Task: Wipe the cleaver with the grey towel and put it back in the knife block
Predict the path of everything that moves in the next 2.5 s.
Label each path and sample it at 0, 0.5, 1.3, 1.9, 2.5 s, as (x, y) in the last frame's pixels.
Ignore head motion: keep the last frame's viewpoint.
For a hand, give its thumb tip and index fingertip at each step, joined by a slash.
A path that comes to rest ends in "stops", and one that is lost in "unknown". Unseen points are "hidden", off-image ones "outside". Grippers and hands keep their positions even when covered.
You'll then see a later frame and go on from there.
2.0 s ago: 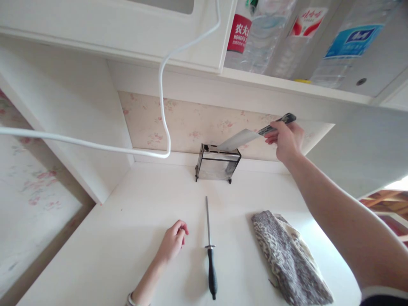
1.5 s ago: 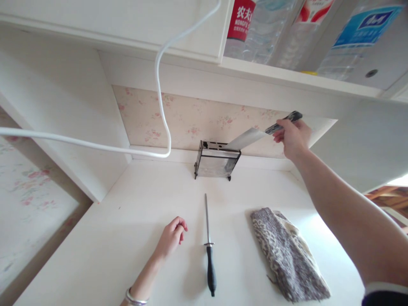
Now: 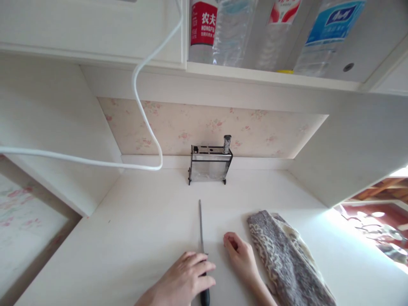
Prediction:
black-handled honing steel: (203, 252) (201, 246) (198, 119) (212, 119) (210, 142)
left hand: (202, 292)/(215, 288) (208, 264)/(204, 272) (203, 111)/(194, 110) (219, 115)/(215, 111) (215, 147)/(212, 144)
right hand: (226, 238)/(223, 240) (224, 237)/(221, 241) (226, 235)/(223, 239) (228, 232)/(225, 236) (229, 228)/(226, 233)

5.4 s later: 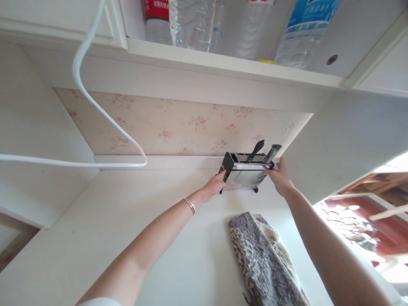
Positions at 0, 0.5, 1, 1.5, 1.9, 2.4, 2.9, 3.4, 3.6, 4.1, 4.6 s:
grey patterned towel: (265, 259) (271, 266) (289, 255) (282, 269) stops
left hand: (230, 187)/(229, 171) (181, 230)/(185, 228) (168, 239)/(171, 239) (168, 239)/(174, 228) (175, 249)/(185, 240) (175, 249)/(185, 240) unknown
right hand: (263, 171)/(275, 156) (248, 247)/(250, 230) (271, 230)/(275, 217) (164, 260)/(160, 237) (158, 267)/(156, 239) (155, 269)/(156, 239) stops

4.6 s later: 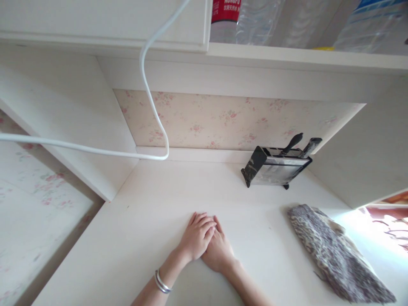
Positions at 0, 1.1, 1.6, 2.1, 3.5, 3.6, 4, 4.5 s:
black-handled honing steel: (291, 144) (291, 144) (291, 144) (291, 144) (291, 144) (291, 144) (291, 144) (195, 125)
black-framed metal knife block: (276, 168) (276, 168) (277, 166) (274, 170) (194, 169) stops
left hand: (212, 227)/(219, 225) (210, 221)/(217, 220) (262, 170)/(257, 162) unknown
right hand: (196, 244)/(194, 220) (223, 219)/(218, 226) unknown

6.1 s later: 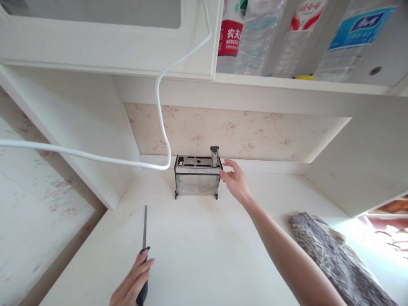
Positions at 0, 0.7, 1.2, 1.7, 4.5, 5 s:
steel cleaver with dark handle: (214, 158) (215, 147) (230, 147) (175, 240) (162, 243) (162, 243)
black-handled honing steel: (144, 251) (144, 257) (144, 262) (138, 263) (135, 262) (135, 262)
grey patterned towel: (335, 259) (335, 259) (335, 259) (335, 259) (335, 259) (328, 255)
right hand: (221, 170)/(224, 161) (213, 142)/(216, 140) (232, 152)/(241, 139) (187, 263)/(169, 268) (200, 185)/(202, 176) (305, 252)/(313, 240)

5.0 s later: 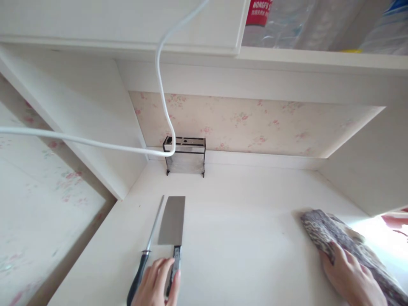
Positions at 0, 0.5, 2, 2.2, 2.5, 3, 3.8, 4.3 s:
steel cleaver with dark handle: (0, 0) (172, 234) (166, 234) stops
grey patterned towel: (347, 255) (239, 263) (204, 243) stops
left hand: (180, 273)/(176, 258) (176, 265)/(180, 250) (141, 256)/(140, 251) (129, 256)/(128, 254) (129, 254)/(128, 254) (133, 253)/(130, 254) (134, 254)/(131, 254) (132, 238)/(130, 239)
right hand: (320, 250)/(330, 239) (223, 239)/(222, 222) unknown

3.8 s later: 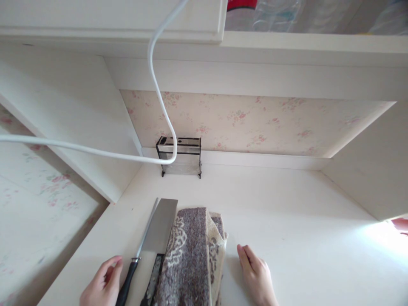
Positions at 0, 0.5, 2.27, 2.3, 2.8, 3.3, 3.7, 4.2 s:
black-framed metal knife block: (180, 156) (180, 156) (198, 151) (201, 150) (227, 162) stops
left hand: (122, 263)/(121, 263) (121, 246)/(120, 246) (177, 165)/(174, 151) (180, 166)/(177, 150) (209, 174)/(206, 154) (207, 167)/(208, 152) (167, 227)/(166, 221) (158, 276)/(157, 259)
right hand: (239, 250)/(244, 266) (250, 231)/(243, 229) (215, 156)/(218, 143) (219, 155)/(221, 142) (247, 163)/(247, 154) (246, 160)/(249, 151) (241, 207)/(238, 203) (213, 250)/(212, 238)

